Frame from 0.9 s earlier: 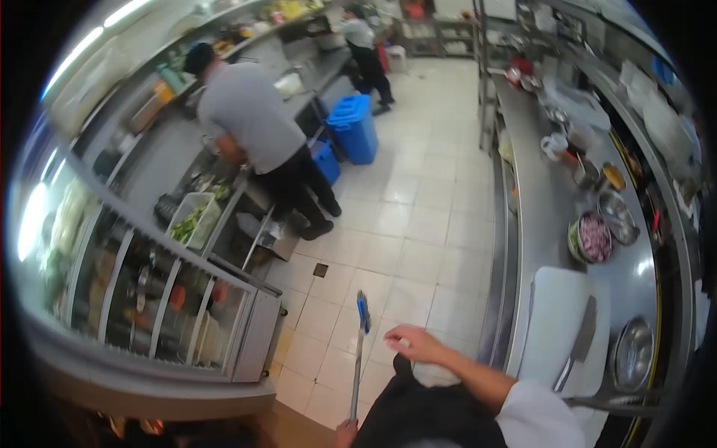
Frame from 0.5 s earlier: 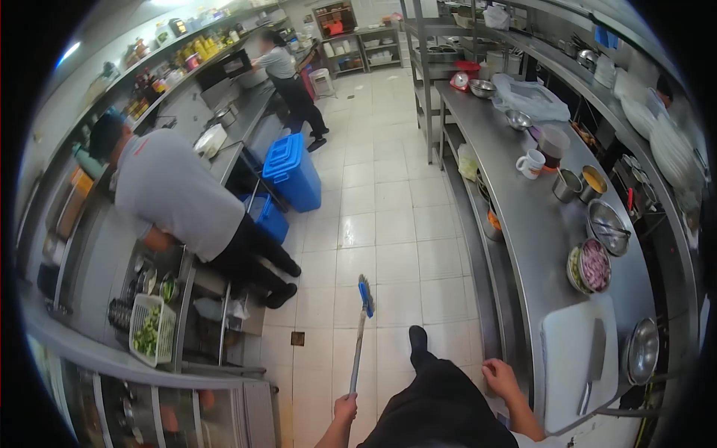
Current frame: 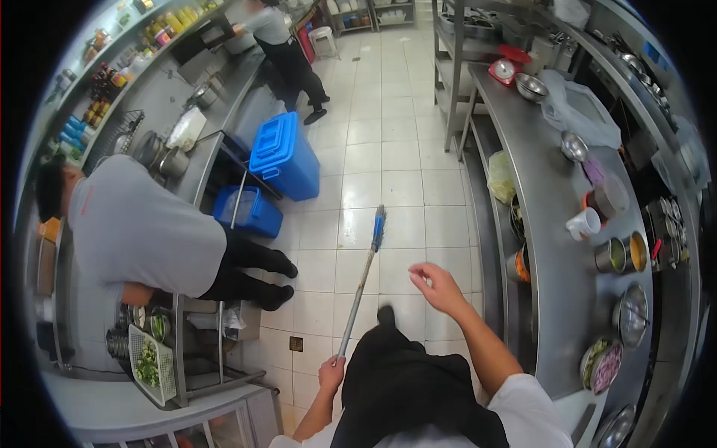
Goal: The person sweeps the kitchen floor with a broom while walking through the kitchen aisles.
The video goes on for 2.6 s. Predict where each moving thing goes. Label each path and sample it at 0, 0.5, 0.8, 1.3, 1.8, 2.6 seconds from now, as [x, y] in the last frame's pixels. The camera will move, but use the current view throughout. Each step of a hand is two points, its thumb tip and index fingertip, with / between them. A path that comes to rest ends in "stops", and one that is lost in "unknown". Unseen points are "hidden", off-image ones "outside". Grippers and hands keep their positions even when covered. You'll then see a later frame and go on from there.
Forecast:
blue broom with metal handle: [362, 286] [354, 188] [356, 136] [353, 87] [366, 60] [383, 26]
left hand: [343, 356]/[339, 355] [334, 233]/[331, 239] [341, 169]/[338, 177] [340, 108]/[336, 114] [352, 72]/[350, 79] [372, 29]/[370, 34]
right hand: [414, 274]/[413, 268] [479, 317]/[482, 320] [465, 246]/[467, 255] [412, 69]/[411, 74] [429, 84]/[432, 89] [449, 71]/[450, 73]

